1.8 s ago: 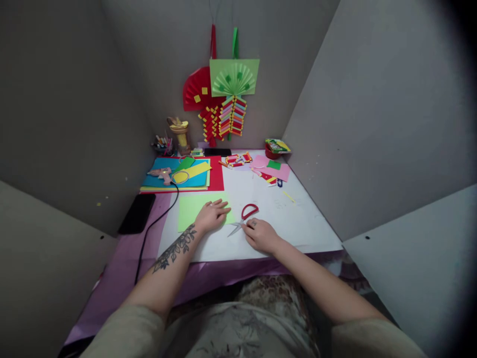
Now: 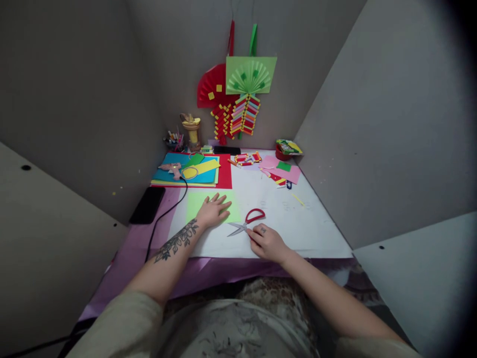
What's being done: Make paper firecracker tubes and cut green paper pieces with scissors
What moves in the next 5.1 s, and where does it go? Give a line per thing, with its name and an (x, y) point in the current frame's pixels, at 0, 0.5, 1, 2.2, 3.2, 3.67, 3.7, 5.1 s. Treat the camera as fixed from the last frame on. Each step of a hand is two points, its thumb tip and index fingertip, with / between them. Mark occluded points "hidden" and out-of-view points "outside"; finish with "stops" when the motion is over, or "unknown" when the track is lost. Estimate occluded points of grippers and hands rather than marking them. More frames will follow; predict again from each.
right hand: (253, 240)/(244, 231) (254, 242)/(245, 232) (263, 241)/(254, 231) (246, 236)/(239, 227) (245, 240)/(238, 232) (251, 241)/(242, 232) (251, 241)/(242, 232) (253, 240)/(246, 232)

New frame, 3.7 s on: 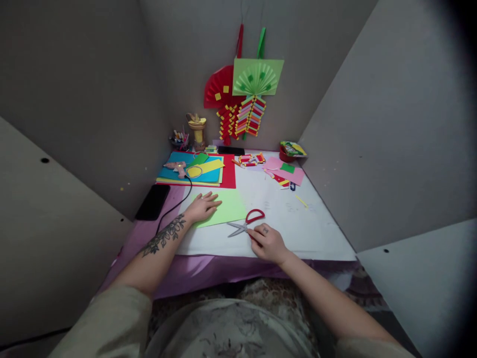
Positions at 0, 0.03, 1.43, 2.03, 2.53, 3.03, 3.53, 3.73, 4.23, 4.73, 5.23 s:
red-handled scissors: (248, 226) (248, 226) (251, 226) (236, 224) (233, 221) (233, 225) (226, 224) (226, 226) (216, 226) (228, 229) (319, 199)
right hand: (255, 240)/(246, 231) (255, 240)/(246, 231) (257, 239)/(250, 231) (242, 238)/(236, 229) (237, 237)/(231, 227) (239, 241)/(232, 232) (231, 241)/(227, 235) (231, 242)/(226, 236) (218, 244)/(213, 236) (236, 243)/(228, 236) (305, 200)/(303, 195)

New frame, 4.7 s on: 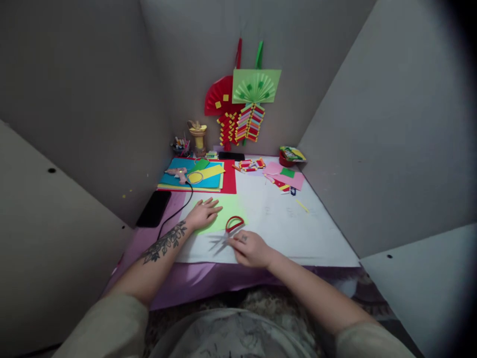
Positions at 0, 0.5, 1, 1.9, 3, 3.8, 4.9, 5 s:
red-handled scissors: (229, 235) (319, 203) (320, 206) (303, 202) stops
light green paper sheet: (219, 214) (220, 212) (220, 212) (221, 210) (244, 178) (235, 188) (241, 192) (243, 191)
left hand: (216, 214)/(223, 209) (216, 213)/(222, 207) (216, 213)/(222, 207) (210, 208)/(213, 202) (204, 177)/(202, 177) (220, 184)/(219, 180) (233, 197)/(232, 194) (232, 193)/(230, 195)
right hand: (237, 249)/(229, 242) (305, 204)/(304, 199) (306, 212)/(305, 212) (234, 203)/(236, 202) (262, 181)/(260, 178) (253, 192)/(252, 185) (258, 184)/(256, 187) (259, 184)/(258, 186)

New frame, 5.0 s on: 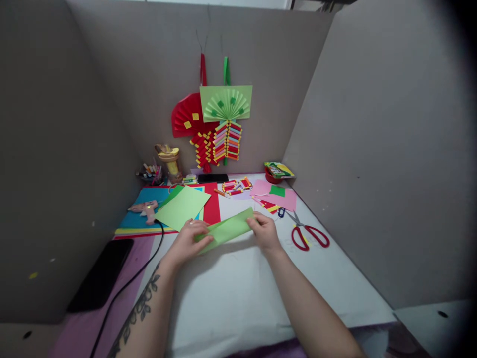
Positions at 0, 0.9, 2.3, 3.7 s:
light green paper sheet: (227, 230) (228, 225) (228, 227) (212, 245)
left hand: (213, 238)/(211, 239) (208, 228)/(206, 231) (209, 228)/(204, 234) (183, 247)/(177, 245)
right hand: (247, 219)/(245, 222) (255, 212)/(259, 216) (256, 212)/(264, 213) (238, 229)/(246, 225)

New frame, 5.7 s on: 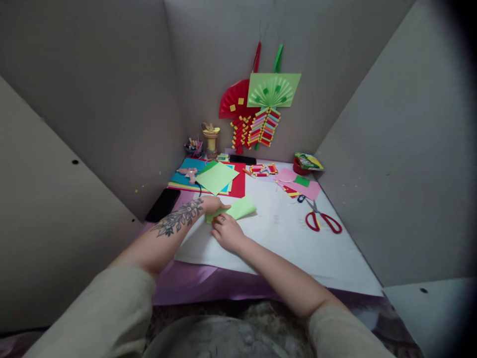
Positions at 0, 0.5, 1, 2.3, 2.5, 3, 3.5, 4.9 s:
light green paper sheet: (233, 211) (233, 210) (233, 212) (228, 212) (234, 210) (234, 210) (231, 212) (218, 196)
right hand: (211, 231)/(212, 227) (218, 233)/(217, 221) (252, 223)/(253, 215) (251, 208)/(251, 199) (250, 204)/(247, 193) (237, 221)/(238, 200) (242, 219)/(241, 206) (209, 237)/(206, 220)

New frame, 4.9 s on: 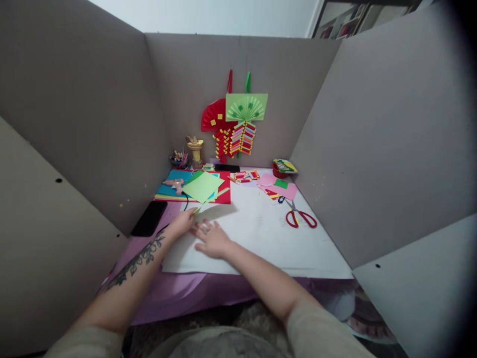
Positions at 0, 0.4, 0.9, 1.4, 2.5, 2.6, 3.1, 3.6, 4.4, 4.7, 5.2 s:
red-handled scissors: (297, 214) (297, 214) (297, 214) (297, 214) (297, 214) (297, 214) (297, 214) (296, 215) (275, 223) (270, 222) (261, 219)
light green paper sheet: (205, 204) (220, 219) (215, 214) (217, 216) (216, 216) (216, 217) (216, 216) stops
left hand: (195, 216)/(199, 211) (205, 229)/(205, 218) (209, 234)/(210, 223) (200, 237)/(194, 228) (204, 238)/(200, 228) (203, 239)/(196, 230) (203, 226)/(196, 215) (216, 221)/(213, 209) (222, 215)/(217, 205) (224, 218)/(223, 209) (224, 219)/(225, 210)
right hand: (198, 244)/(195, 228) (250, 212)/(250, 201) (211, 235)/(211, 222) (242, 224)/(243, 216) (235, 229)/(234, 220) (238, 228)/(237, 219) (271, 216)/(277, 211) (288, 218)/(299, 219) (278, 229)/(279, 222) (274, 230)/(272, 218) (268, 226)/(262, 224)

